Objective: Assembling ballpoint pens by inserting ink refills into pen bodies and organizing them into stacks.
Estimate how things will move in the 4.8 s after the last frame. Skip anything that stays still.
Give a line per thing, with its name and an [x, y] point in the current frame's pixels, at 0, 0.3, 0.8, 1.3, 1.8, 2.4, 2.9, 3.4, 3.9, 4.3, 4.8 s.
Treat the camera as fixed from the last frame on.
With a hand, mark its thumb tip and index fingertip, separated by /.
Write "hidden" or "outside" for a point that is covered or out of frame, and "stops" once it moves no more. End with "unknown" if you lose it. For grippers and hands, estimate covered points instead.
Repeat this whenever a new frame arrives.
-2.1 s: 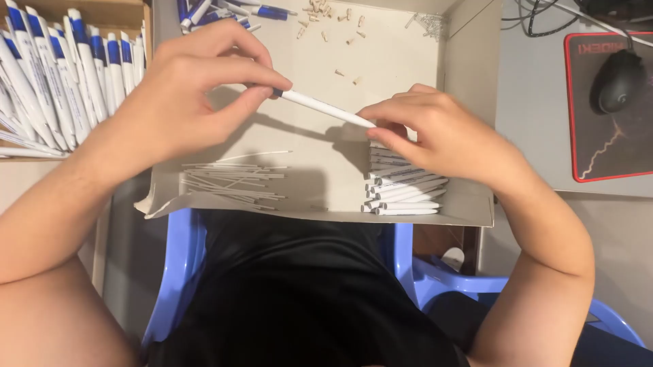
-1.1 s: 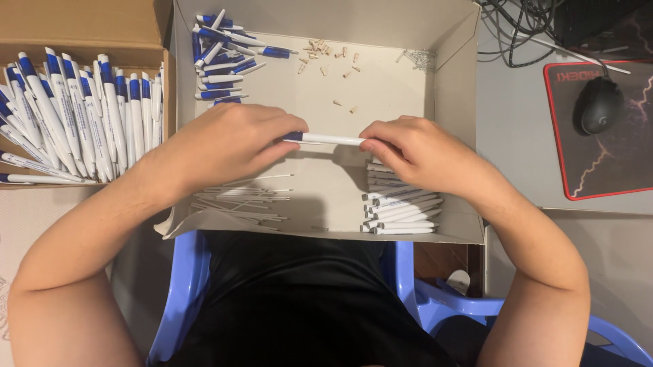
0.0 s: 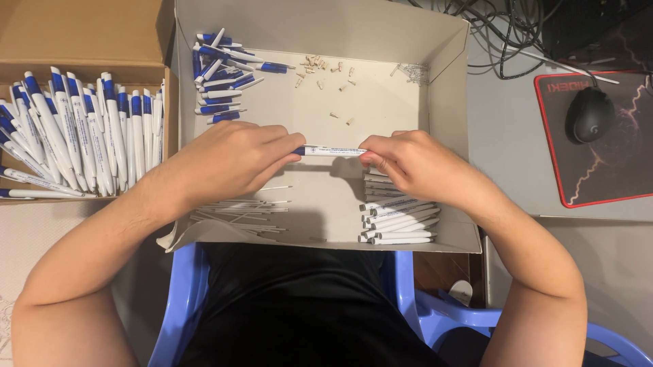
left hand: [295, 161]/[287, 155] [296, 156]/[302, 151] [295, 151]/[302, 150] [290, 153]/[298, 145] [285, 155]/[295, 146] [285, 155]/[295, 146] [287, 155]/[296, 146] stops
right hand: [367, 158]/[375, 166] [365, 155]/[373, 170] [366, 157]/[359, 157] [368, 147]/[371, 162] [370, 147]/[369, 163] [369, 159]/[369, 153] [371, 152]/[367, 160] [371, 150]/[364, 162] [370, 162]/[364, 154] [369, 153]/[367, 167] [371, 154]/[361, 157]

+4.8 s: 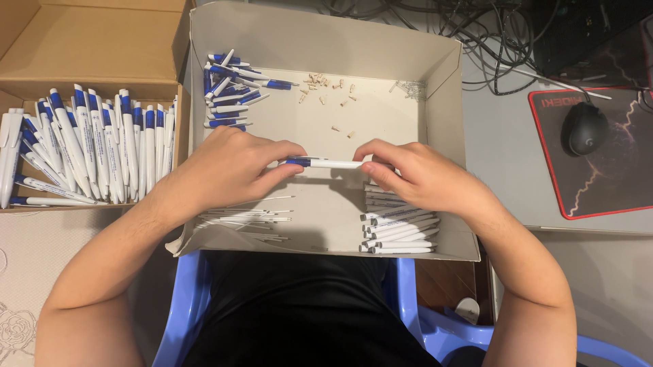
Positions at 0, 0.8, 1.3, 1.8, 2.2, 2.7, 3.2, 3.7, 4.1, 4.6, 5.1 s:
white pen barrel: [337, 164] [337, 166] [337, 166] [341, 167] [340, 166] [339, 168] [343, 168] [346, 165] [347, 157] [355, 149] [377, 138]
blue pen top with white clip: hidden hidden hidden hidden hidden hidden hidden hidden [295, 145] [292, 100] [310, 65]
left hand: [295, 167]/[304, 158] [297, 169]/[305, 159] [297, 168]/[306, 160] [296, 168]/[305, 160] [297, 169]/[306, 160] [298, 169]/[307, 160] [298, 169]/[307, 160] [298, 162]/[299, 167] [288, 153]/[299, 137] [280, 110]/[286, 98] [299, 65]/[305, 65]
right hand: [370, 164]/[361, 168] [369, 163]/[368, 176] [368, 163]/[367, 176] [367, 175]/[366, 168] [370, 169]/[364, 174] [367, 165]/[360, 175] [366, 176]/[363, 173] [368, 175]/[365, 170] [371, 168]/[365, 168] [378, 163]/[367, 165] [396, 152]/[395, 156]

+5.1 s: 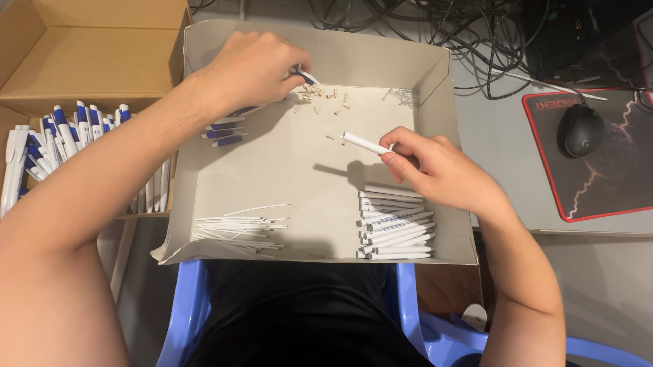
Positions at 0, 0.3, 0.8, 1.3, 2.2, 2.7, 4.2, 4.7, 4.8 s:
white pen barrel: [368, 145] [361, 153] [359, 157] [359, 161] [361, 162] [361, 163] [379, 203] stops
blue pen top with white clip: [303, 75] [298, 77] [255, 71] [235, 66] hidden hidden hidden hidden hidden
thin white ink refill: hidden hidden hidden hidden hidden [326, 163] [277, 144] [283, 155] [284, 156]
small metal spring: hidden hidden hidden hidden hidden hidden [314, 143] [321, 156] [322, 157]
left hand: [292, 76]/[299, 76] [287, 77]/[296, 78] [253, 75]/[236, 71] [193, 61]/[200, 73] [315, 169]/[321, 160] [313, 161]/[315, 161] [222, 142]/[223, 149] [233, 151]/[233, 159] [234, 153]/[234, 162]
right hand: [387, 158]/[386, 162] [383, 164]/[379, 167] [381, 167]/[379, 166] [380, 169]/[377, 166] [386, 167]/[372, 166] [384, 169]/[371, 166] [396, 211]/[401, 207] [402, 222]/[412, 218] [403, 222]/[413, 218]

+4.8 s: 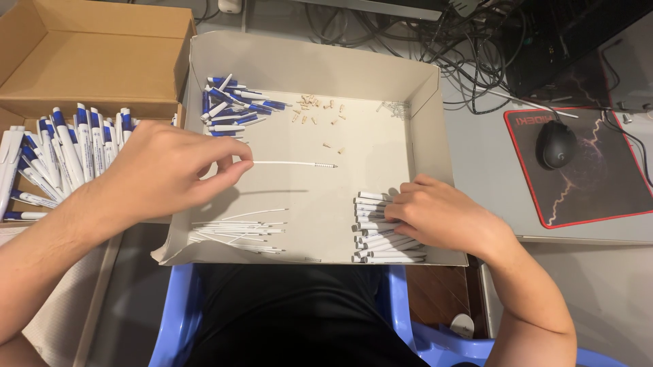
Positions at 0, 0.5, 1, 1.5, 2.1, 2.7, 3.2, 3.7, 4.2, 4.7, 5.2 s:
thin white ink refill: [290, 163] [296, 173] [303, 180] [305, 183] [302, 183] [258, 219] [254, 227] stops
small metal spring: [324, 165] [333, 176] [334, 185] [336, 190] [345, 189] hidden hidden hidden hidden hidden hidden
white pen barrel: hidden hidden hidden hidden hidden hidden hidden hidden hidden [136, 136] [227, 118]
left hand: [241, 159]/[239, 168] [256, 168]/[253, 175] [261, 174]/[256, 182] [267, 178]/[263, 182] [260, 175]/[257, 183] [232, 206]/[227, 206] [223, 181]/[223, 173] [147, 117]/[141, 113] [154, 124]/[153, 133] [119, 91]/[113, 81] [172, 114]/[168, 92]
right hand: [397, 229]/[407, 226] [368, 201]/[369, 179] [354, 186]/[353, 189] [348, 194]/[347, 191] [358, 194]/[358, 196] [397, 106]/[400, 110] [398, 97]/[407, 108] [375, 175]/[377, 176] [371, 178]/[373, 181] [373, 177]/[375, 183] [384, 162]/[383, 170]

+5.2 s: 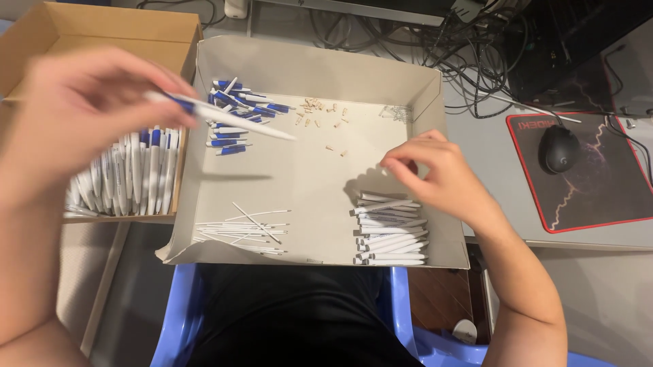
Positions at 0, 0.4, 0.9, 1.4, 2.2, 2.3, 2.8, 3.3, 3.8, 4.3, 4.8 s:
white pen barrel: [233, 120] [331, 179] [330, 188] [333, 189] [335, 189] [335, 188] stops
left hand: [180, 116]/[177, 95] [283, 186]/[286, 180] [287, 196]/[297, 183] [291, 191]/[296, 185] [292, 196]/[309, 183] [293, 195]/[310, 183] [293, 196]/[305, 192] [296, 192]/[306, 185] [294, 190]/[304, 184] stops
right hand: [386, 164]/[385, 172] [365, 192]/[357, 160] [364, 192]/[353, 192] [367, 188]/[363, 201] [367, 186]/[367, 206] [366, 186]/[369, 206] [366, 190]/[374, 206] [369, 182]/[370, 204] [371, 184]/[363, 192] [368, 190]/[367, 191] [369, 189]/[367, 194]

